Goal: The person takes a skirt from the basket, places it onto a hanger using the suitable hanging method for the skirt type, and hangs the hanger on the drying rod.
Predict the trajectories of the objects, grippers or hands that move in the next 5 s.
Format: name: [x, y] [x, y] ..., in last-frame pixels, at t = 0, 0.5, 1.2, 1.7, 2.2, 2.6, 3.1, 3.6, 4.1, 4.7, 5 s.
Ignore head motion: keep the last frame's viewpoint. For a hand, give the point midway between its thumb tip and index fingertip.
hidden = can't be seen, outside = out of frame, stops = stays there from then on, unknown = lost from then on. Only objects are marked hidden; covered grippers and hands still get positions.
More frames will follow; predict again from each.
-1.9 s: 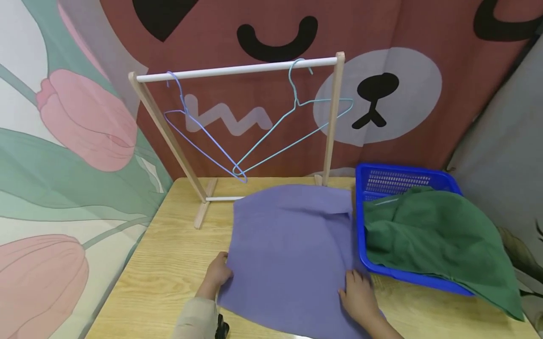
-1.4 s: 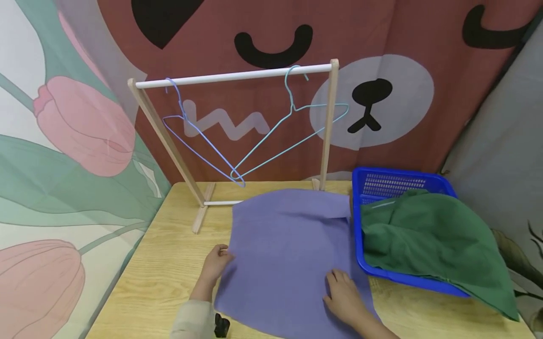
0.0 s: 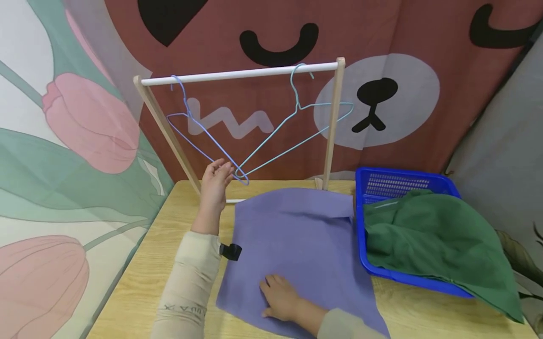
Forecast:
purple skirt: [296, 259] [296, 259] [296, 259] [296, 259] [298, 257] [298, 256] [299, 252] [300, 249] stops
lavender wire hanger: [204, 145] [206, 146] [208, 134] [207, 134] [208, 151] [212, 179] [228, 205] [222, 219] [217, 227] [219, 232] [220, 235]
left hand: [228, 162] [227, 155] [221, 149] [220, 152] [220, 176] [222, 203] [232, 228] [225, 243] [220, 255] [218, 262] [218, 265]
right hand: [263, 301] [259, 306] [264, 299] [257, 309] [258, 303] [264, 291] [270, 279] [274, 272] [274, 268] [275, 264] [278, 265]

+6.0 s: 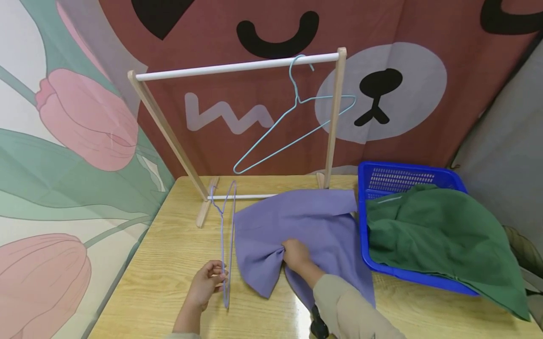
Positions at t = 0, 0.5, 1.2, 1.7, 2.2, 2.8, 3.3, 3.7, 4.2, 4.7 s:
lavender wire hanger: [227, 239] [230, 239] [236, 238] [245, 240] [247, 242] [248, 242] [248, 242] [249, 242] [250, 242] [257, 243]
left hand: [227, 271] [232, 271] [240, 271] [250, 272] [255, 273] [256, 275] [257, 276] [258, 276] [259, 276] [264, 276]
right hand: [288, 254] [293, 245] [300, 235] [300, 233] [291, 243] [284, 254] [279, 259] [278, 261] [272, 268] [279, 267]

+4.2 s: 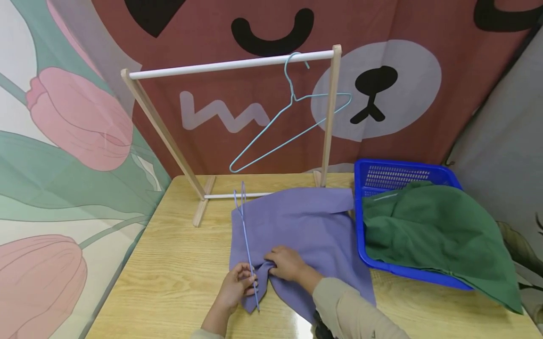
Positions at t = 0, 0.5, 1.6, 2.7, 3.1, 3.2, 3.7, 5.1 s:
purple skirt: [301, 243] [301, 243] [303, 248] [303, 248] [303, 248] [303, 248] [303, 247] [289, 261]
lavender wire hanger: [247, 241] [254, 242] [262, 244] [265, 243] [265, 243] [265, 243] [266, 244] [272, 253]
left hand: [256, 275] [261, 275] [266, 276] [243, 274] [224, 272] [225, 271] [239, 268] [237, 251]
right hand: [270, 266] [277, 266] [272, 240] [268, 226] stops

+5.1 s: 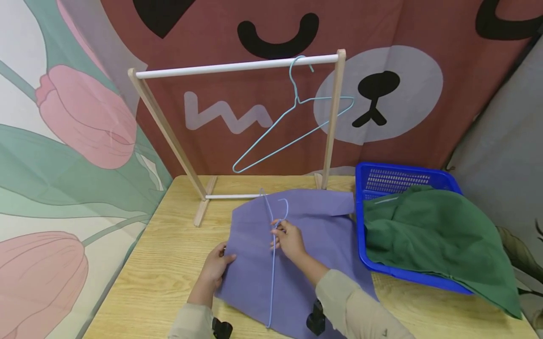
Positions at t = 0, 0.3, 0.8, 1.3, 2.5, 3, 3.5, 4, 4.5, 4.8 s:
lavender wire hanger: [273, 254] [276, 252] [280, 251] [283, 250] [284, 248] [283, 246] [282, 244] [282, 242] stops
left hand: [238, 251] [237, 248] [235, 245] [232, 243] [226, 248] [224, 253] [223, 258] [226, 260] [250, 264] [257, 262]
right hand: [274, 227] [277, 226] [281, 226] [285, 224] [288, 224] [285, 225] [285, 221] [284, 218] stops

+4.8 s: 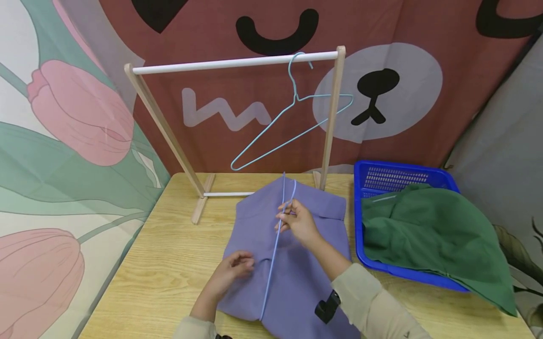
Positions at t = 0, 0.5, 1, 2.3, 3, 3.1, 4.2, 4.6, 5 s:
lavender wire hanger: [277, 238] [276, 237] [275, 237] [272, 237] [265, 236] [264, 235] [249, 231] [241, 228] [236, 224]
left hand: [255, 261] [266, 269] [270, 273] [273, 274] [268, 271] [267, 270] [252, 265] [244, 259] [240, 254]
right hand: [282, 213] [282, 212] [281, 210] [275, 207] [283, 210] [285, 211] [337, 220] [360, 223] [377, 229]

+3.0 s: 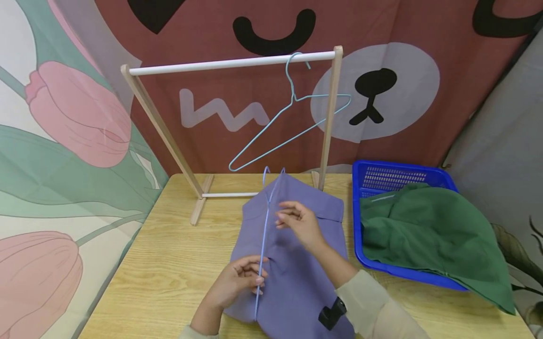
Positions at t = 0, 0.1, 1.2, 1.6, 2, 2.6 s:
purple skirt: [289, 258] [289, 258] [287, 256] [282, 254] [277, 253] [266, 250]
lavender wire hanger: [264, 236] [263, 235] [248, 231] [239, 228] [235, 225] [227, 214]
left hand: [266, 271] [265, 270] [251, 265] [243, 260] [238, 255] [231, 245]
right hand: [281, 211] [283, 211] [336, 220] [359, 222] [376, 229] [400, 243]

